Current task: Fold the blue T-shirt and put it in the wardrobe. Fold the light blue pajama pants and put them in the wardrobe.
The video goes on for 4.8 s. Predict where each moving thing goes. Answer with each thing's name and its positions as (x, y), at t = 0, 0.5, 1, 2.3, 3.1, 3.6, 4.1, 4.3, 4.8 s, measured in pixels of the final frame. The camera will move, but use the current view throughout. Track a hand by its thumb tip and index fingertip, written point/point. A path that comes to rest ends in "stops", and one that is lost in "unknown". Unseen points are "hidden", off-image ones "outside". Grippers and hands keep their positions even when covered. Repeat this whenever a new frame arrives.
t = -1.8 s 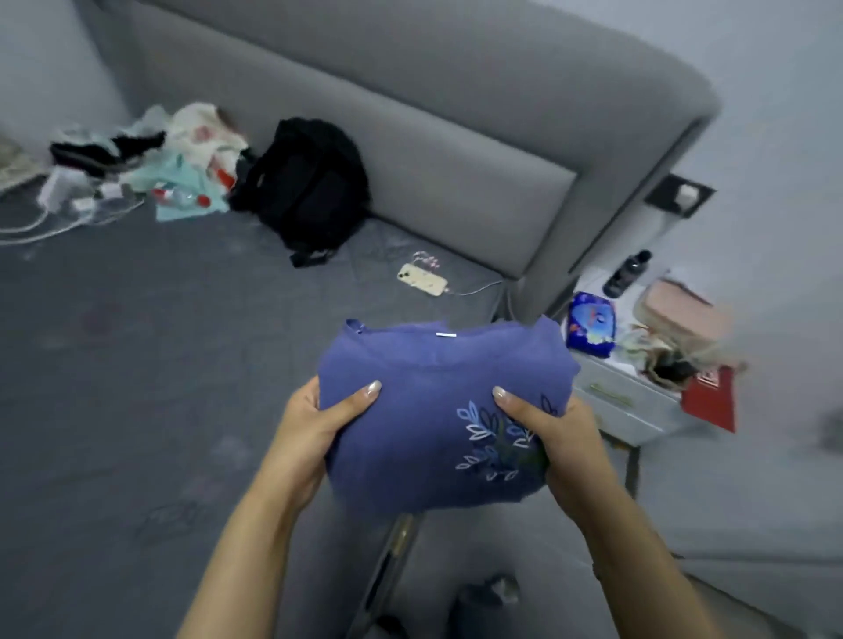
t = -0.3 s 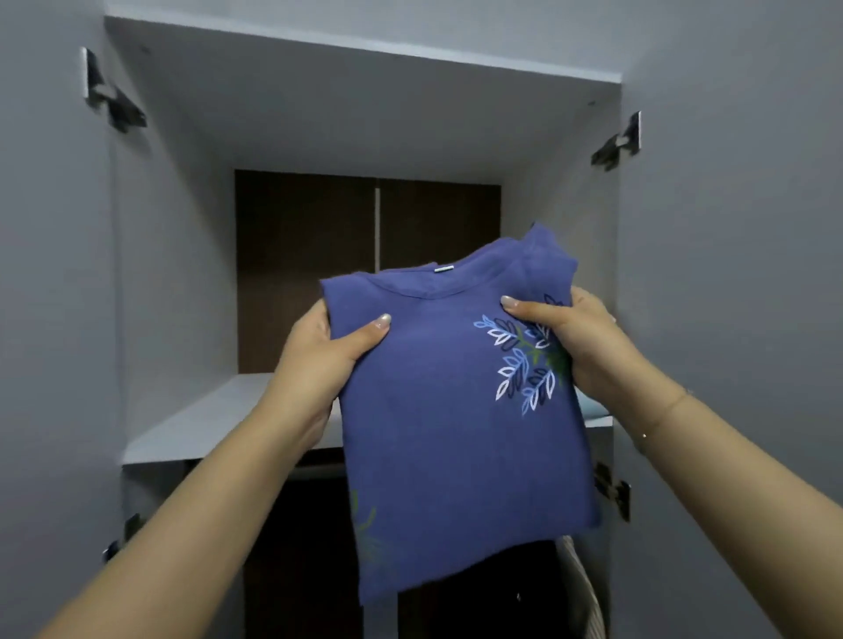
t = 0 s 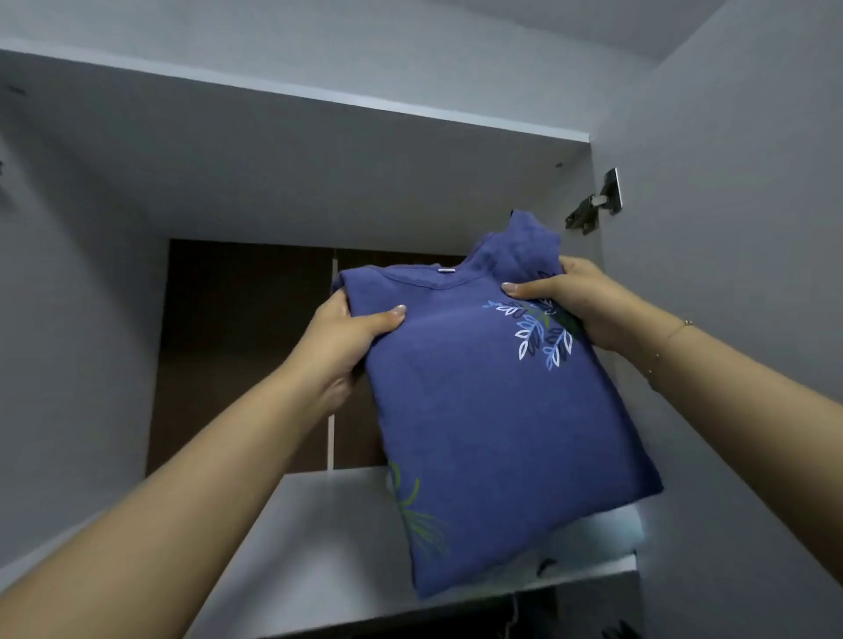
blue T-shirt with leaf embroidery: (501, 408) (494, 393) (516, 383) (491, 393) (496, 391) (496, 391) hidden hidden hidden
left hand: (406, 306)/(386, 278) (436, 376)/(439, 373) (472, 376)/(477, 376) (457, 388)/(423, 369) (442, 543)/(440, 456) unknown
right hand: (502, 295)/(505, 278) (491, 375)/(491, 374) (519, 364)/(526, 341) (474, 380)/(469, 376) (556, 537)/(574, 444) unknown

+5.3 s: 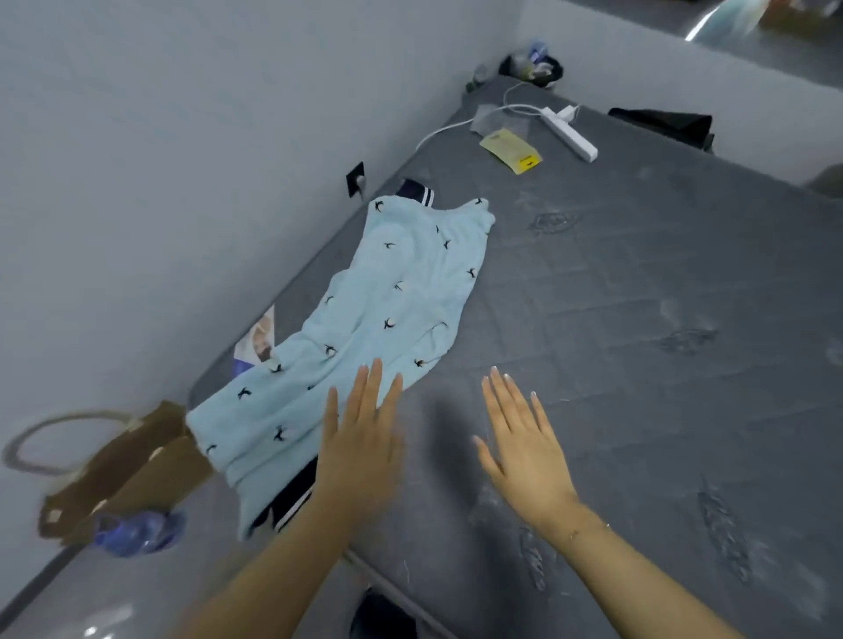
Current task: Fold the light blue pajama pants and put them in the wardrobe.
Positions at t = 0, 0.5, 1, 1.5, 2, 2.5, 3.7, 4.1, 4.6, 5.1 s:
light blue patterned pajama pants: (369, 323) (364, 338) (381, 354) (419, 447) (431, 483) (481, 483) (572, 553) outside outside outside
left hand: (403, 423)/(397, 373) (423, 380)/(421, 334) (417, 393)/(434, 382) (454, 515)/(461, 490) (457, 373)/(439, 387) (586, 502)/(584, 509) (661, 442)/(656, 450) outside outside outside
right hand: (477, 431)/(492, 377) (442, 435)/(458, 412) (479, 364)/(474, 368) (529, 490)/(536, 484) (540, 520)/(547, 503) (647, 549)/(608, 524) outside/(704, 617) outside outside outside

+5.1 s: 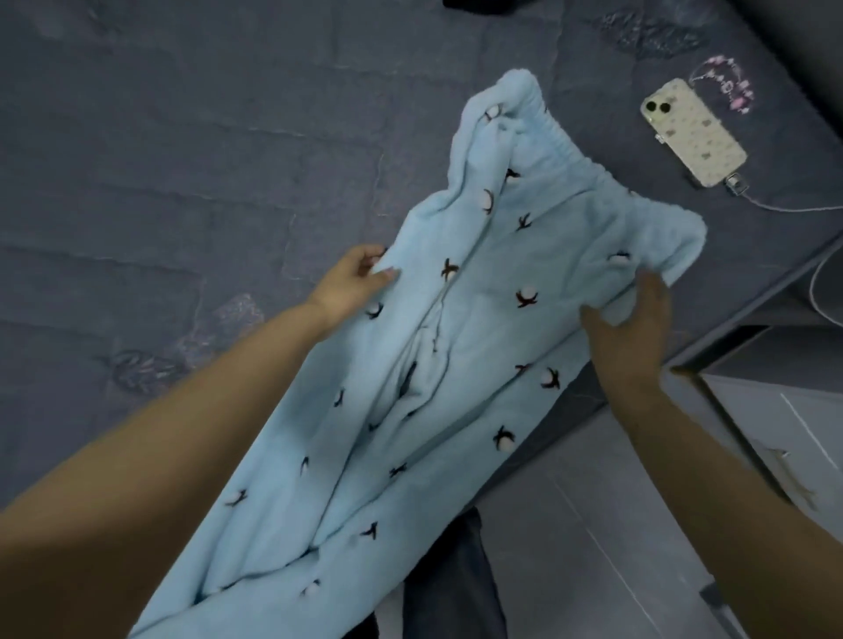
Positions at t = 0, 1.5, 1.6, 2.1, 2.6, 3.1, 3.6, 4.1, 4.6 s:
light blue patterned pajama pants: (389, 441) (132, 422) (138, 425) (79, 483) (97, 501) (104, 512) (149, 473) (234, 434) (317, 383)
left hand: (398, 266)/(386, 256) outside outside outside outside outside (35, 524)/(10, 485) (137, 445)/(111, 399) (298, 212)/(285, 199)
right hand: (583, 304)/(638, 273) (54, 433)/(26, 386) (59, 486)/(31, 449) (71, 546)/(61, 544) (31, 421)/(37, 389) (14, 405)/(28, 387) (83, 487)/(71, 445) (219, 395)/(202, 367) (461, 132)/(443, 119)

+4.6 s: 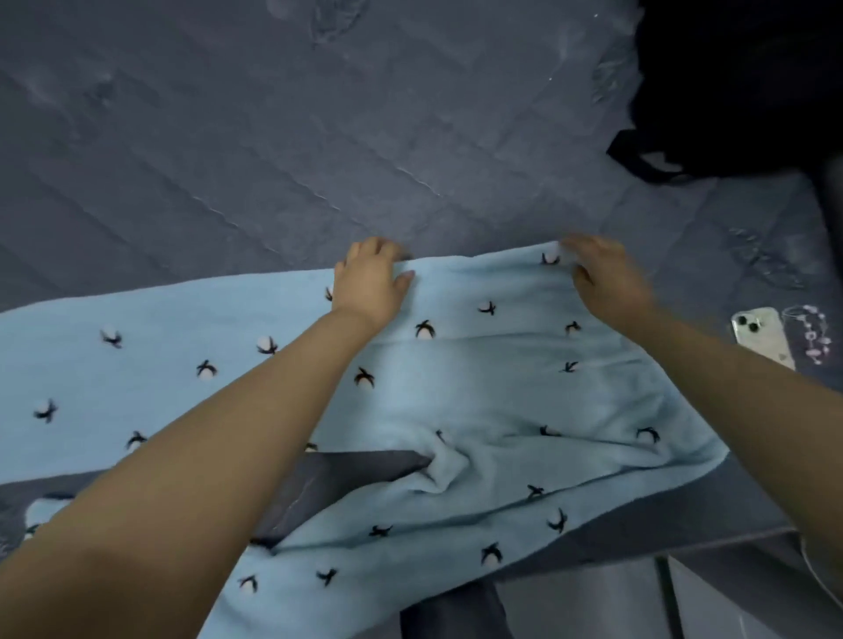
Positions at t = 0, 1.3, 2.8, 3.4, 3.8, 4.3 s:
light blue patterned pajama pants: (349, 422) (317, 392) (342, 464) (349, 470) (290, 398) (325, 368)
left hand: (408, 266)/(401, 246) (454, 296)/(447, 253) outside/(553, 619) (489, 454)/(465, 469) (361, 246)/(355, 261) (363, 225)/(359, 238)
right hand: (577, 268)/(566, 247) (536, 270)/(541, 231) (691, 506)/(675, 495) (673, 374)/(667, 368) (546, 238)/(542, 242) (556, 233)/(567, 215)

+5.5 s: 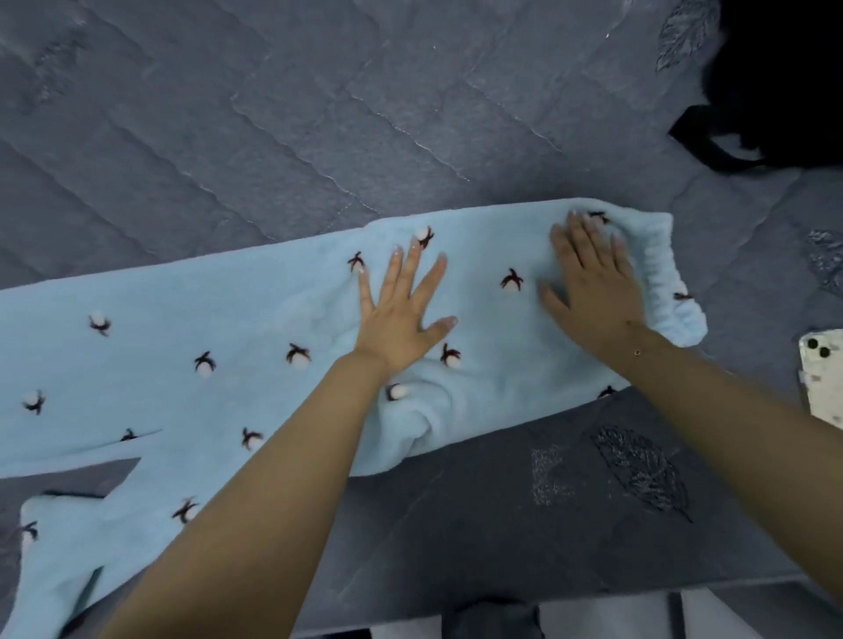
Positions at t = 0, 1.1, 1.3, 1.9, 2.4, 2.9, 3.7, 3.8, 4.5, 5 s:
light blue patterned pajama pants: (270, 375) (186, 409) (164, 417) (110, 401) (28, 407) outside (31, 392) (23, 397) (51, 393) (51, 391)
left hand: (452, 313)/(442, 258) outside outside outside outside outside outside outside outside outside
right hand: (545, 281)/(563, 226) (130, 516)/(138, 517) (132, 547)/(136, 552) (29, 368)/(56, 343) (9, 303)/(32, 306) outside outside outside (18, 477)/(6, 467) (63, 440)/(80, 448)

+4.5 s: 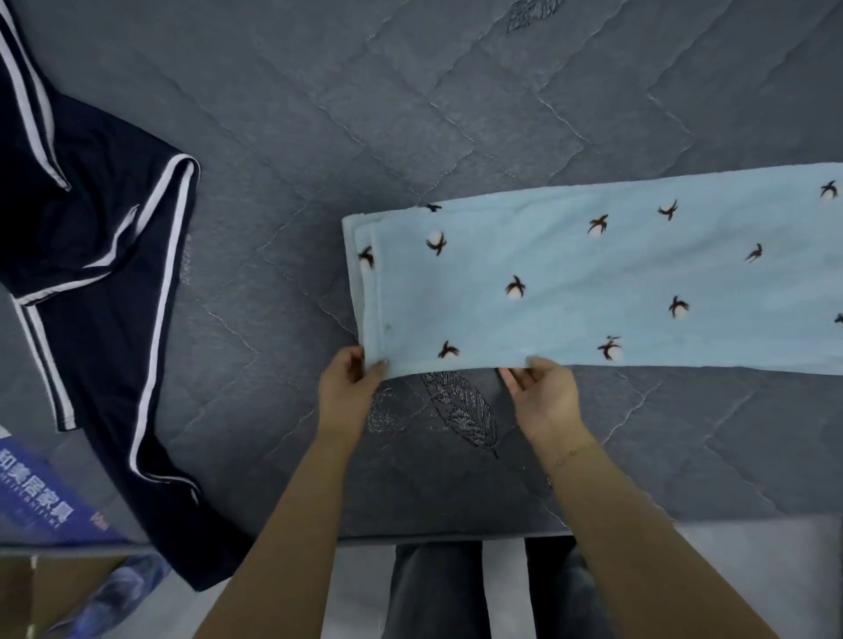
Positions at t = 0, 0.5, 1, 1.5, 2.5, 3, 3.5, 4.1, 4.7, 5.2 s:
light blue patterned pajama pants: (711, 270) (704, 270) (706, 265) (699, 266) (681, 242) (710, 260) (744, 265) (754, 254) (762, 258) (753, 264)
left hand: (386, 362)/(378, 353) (402, 250)/(396, 244) (372, 268)/(353, 269) (383, 354)/(368, 370) (391, 229)/(381, 189) (450, 306)/(442, 259) (756, 316)/(772, 275) (806, 312)/(806, 272) (807, 311)/(810, 271) (811, 321)/(817, 276)
right hand: (521, 361)/(520, 350) (556, 333)/(550, 343) (548, 353)/(547, 350) (493, 365)/(484, 371) (515, 197)/(520, 171) (566, 317)/(571, 277) outside outside outside outside

